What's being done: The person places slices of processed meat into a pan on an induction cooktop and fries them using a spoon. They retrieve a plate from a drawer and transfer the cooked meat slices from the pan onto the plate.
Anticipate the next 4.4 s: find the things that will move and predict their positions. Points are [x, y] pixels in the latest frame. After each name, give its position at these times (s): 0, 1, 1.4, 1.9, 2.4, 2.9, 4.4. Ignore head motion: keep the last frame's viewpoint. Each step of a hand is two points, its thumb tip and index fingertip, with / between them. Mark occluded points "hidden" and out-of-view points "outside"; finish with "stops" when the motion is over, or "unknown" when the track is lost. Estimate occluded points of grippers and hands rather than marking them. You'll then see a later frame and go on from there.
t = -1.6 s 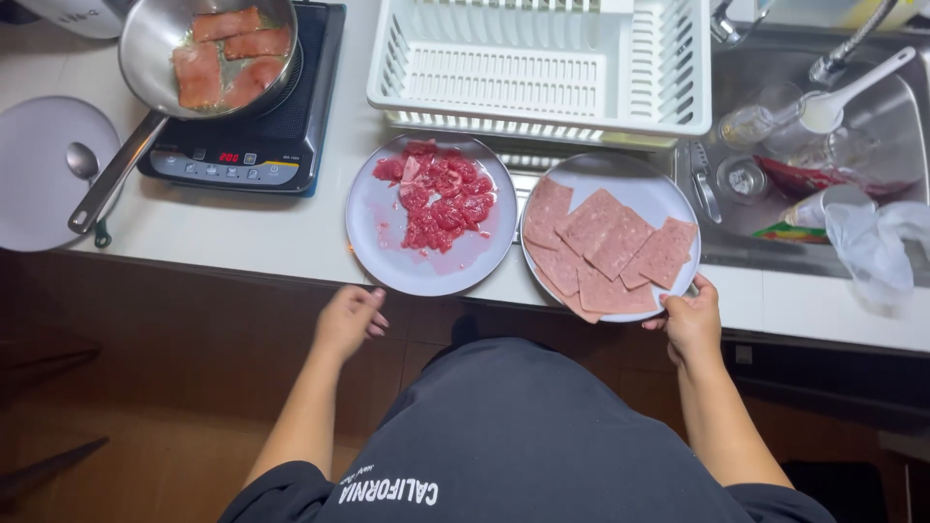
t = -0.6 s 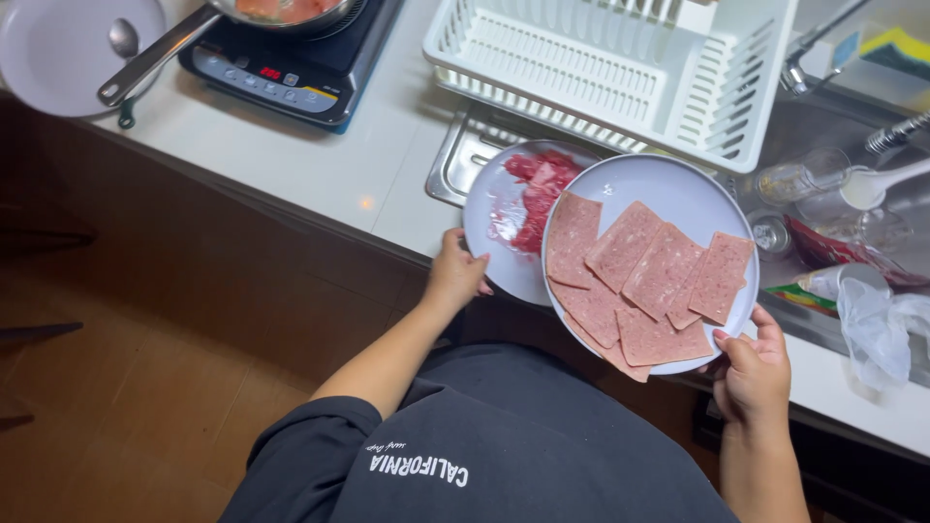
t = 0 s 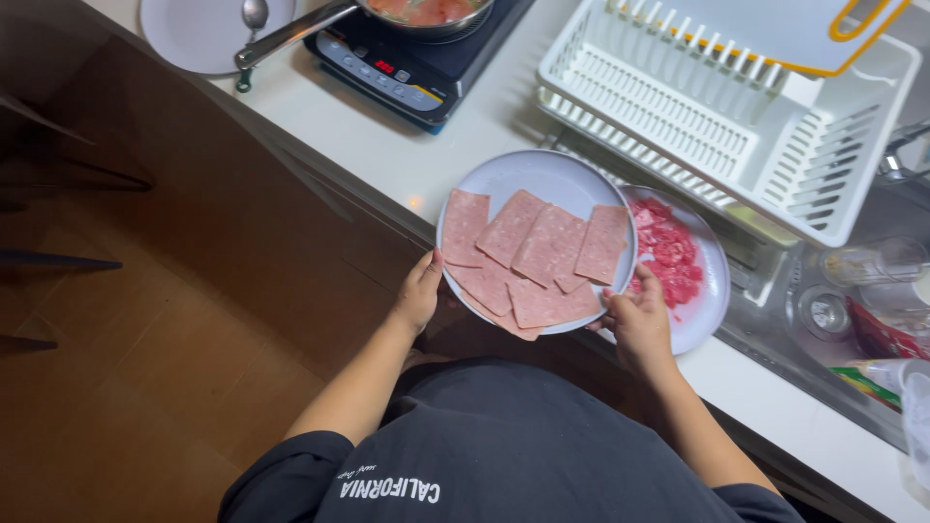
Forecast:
lavender plate of ham slices: [536, 243] [484, 197] [502, 183] [507, 181] [467, 204] stops
lavender plate of raw red meat: [657, 270] [650, 271] [660, 278] [657, 301] stops
green-handled metal spoon: [248, 39] [248, 39] [248, 39] [248, 39] [248, 39] [248, 39] [539, 281]
left hand: [441, 258]/[456, 253] [424, 200]/[431, 209] [440, 197]/[442, 201] [434, 201]/[430, 192] [324, 232]/[331, 242] [146, 193]/[164, 208] [414, 244]/[418, 249]
right hand: [608, 294]/[629, 265] [618, 331]/[600, 335] [636, 351]/[624, 352] [600, 343]/[573, 362] [449, 306]/[453, 323] [233, 140]/[265, 129] [551, 342]/[560, 323]

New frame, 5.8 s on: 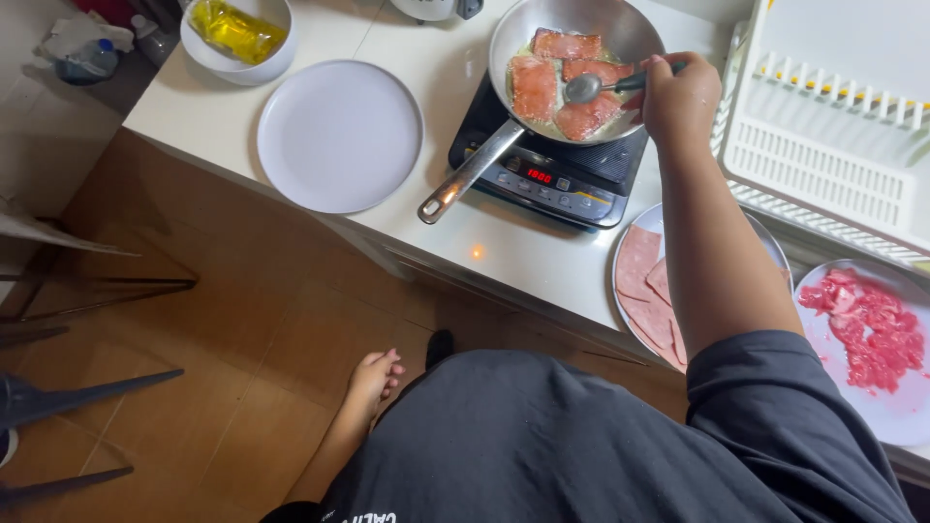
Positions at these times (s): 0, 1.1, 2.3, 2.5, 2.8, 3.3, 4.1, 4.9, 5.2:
green-handled metal spoon: [618, 84] [647, 104] [571, 112] [589, 110] [580, 104] [613, 87] [698, 102] [698, 101] [645, 114]
left hand: [395, 351]/[398, 359] [363, 385]/[362, 392] [356, 379]/[354, 383] [345, 391]/[343, 397] [345, 389]/[344, 396] [447, 334]/[448, 329] [582, 212]/[585, 175] [576, 273]/[584, 244] [439, 353]/[433, 336]
right hand: [652, 56]/[647, 69] [691, 121]/[686, 103] [596, 130]/[592, 115] [615, 124]/[612, 110] [605, 114]/[603, 99] [671, 107]/[655, 95] [759, 137]/[734, 115] [753, 141]/[728, 115] [694, 121]/[682, 104]

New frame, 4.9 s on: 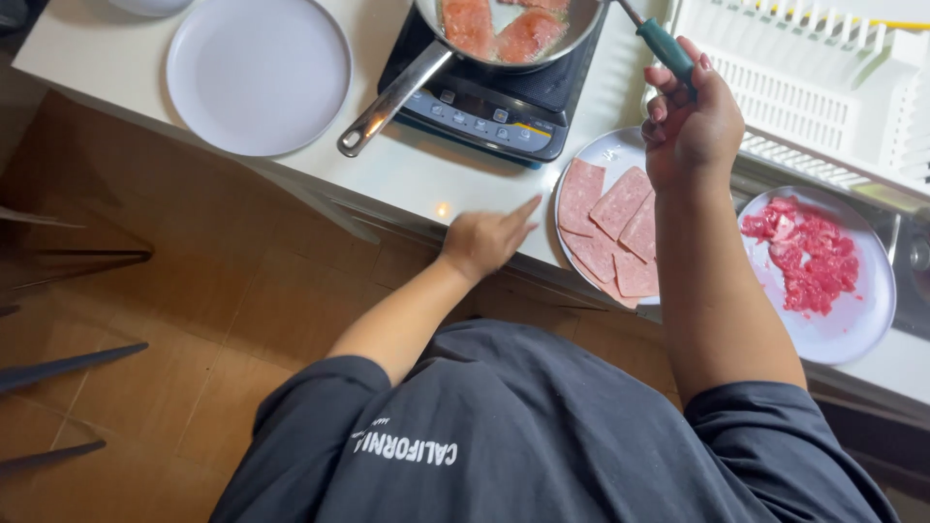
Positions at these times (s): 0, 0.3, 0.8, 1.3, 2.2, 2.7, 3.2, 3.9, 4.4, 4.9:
green-handled metal spoon: [644, 28] [590, 45] [529, 40] [517, 38] [473, 22] [497, 34] [514, 50] [534, 62] [527, 63] [525, 64]
plain lavender serving plate: [257, 73] [257, 73] [257, 73] [257, 73] [257, 73] [257, 73] [263, 85] [261, 91] [258, 70] [278, 62]
fried ham slice: [466, 23] [466, 23] [466, 23] [439, 16] outside [437, 7] [455, 16] [476, 25] [467, 26] [465, 26]
left hand: [528, 226]/[534, 194] [396, 317]/[390, 301] [255, 426]/[261, 425] [254, 353]/[252, 349] [279, 298]/[275, 295] [182, 188]/[209, 210] [226, 155]/[232, 168] [224, 165]/[225, 157] [218, 149]/[221, 138] [232, 137]/[236, 126]
right hand: [702, 70]/[678, 44] [640, 51]/[629, 34] [567, 16]/[564, 20] [567, 27]/[556, 25] [510, 20]/[503, 18] [542, 44]/[532, 37] [561, 66]/[550, 58] [581, 84]/[568, 73] [576, 85]/[562, 75] [575, 84]/[562, 76]

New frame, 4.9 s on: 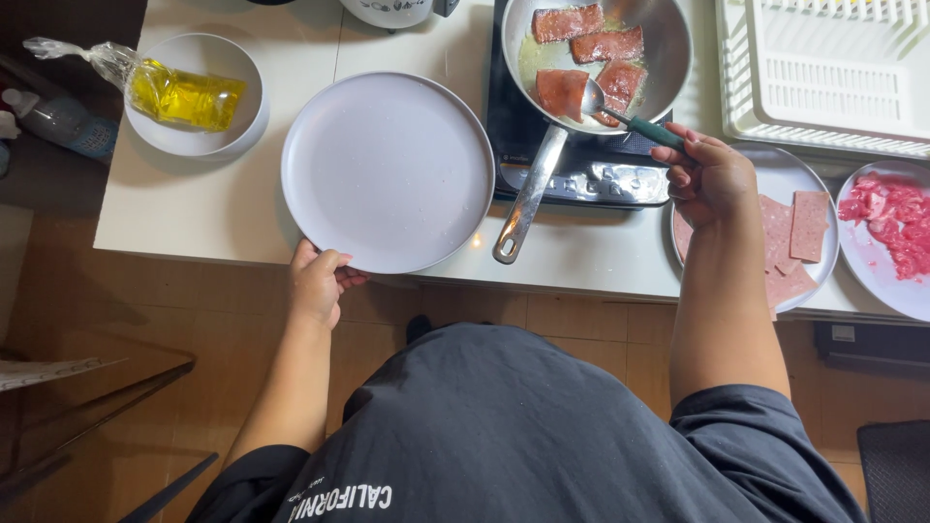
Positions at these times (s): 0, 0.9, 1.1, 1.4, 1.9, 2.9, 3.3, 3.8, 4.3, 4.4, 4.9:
green-handled metal spoon: [628, 121] [614, 94] [527, 107] [511, 130] [694, 73] [639, 93] [597, 78] [604, 98] [625, 106] stops
plain lavender serving plate: [388, 173] [401, 156] [415, 155] [392, 163] [393, 173] [402, 176] [401, 175] [402, 173] [408, 165] [407, 164] [411, 157]
fried ham slice: [561, 93] [533, 64] [442, 97] [407, 121] [410, 130] [419, 134] [418, 133] [418, 131] [425, 123] [424, 122] [426, 115]
fried ham slice: [618, 89] [618, 89] [618, 89] [618, 89] [618, 89] [574, 86] [538, 75] [545, 81] [562, 77] [563, 74] [560, 82]
left hand: [343, 254]/[340, 238] [350, 239]/[349, 222] [355, 238]/[356, 219] [339, 248]/[339, 232] [336, 258]/[336, 237] [345, 256]/[345, 238] [344, 254]/[344, 238] [343, 251]/[343, 235] [349, 245]/[348, 229] [350, 243]/[350, 227] [350, 238]/[351, 221]
right hand: [693, 138]/[671, 128] [685, 114]/[660, 98] [607, 112]/[581, 102] [577, 121]/[558, 117] [741, 60]/[730, 66] [698, 87]/[684, 90] [629, 72]/[625, 80] [662, 101]/[648, 101] [688, 117]/[670, 115] stops

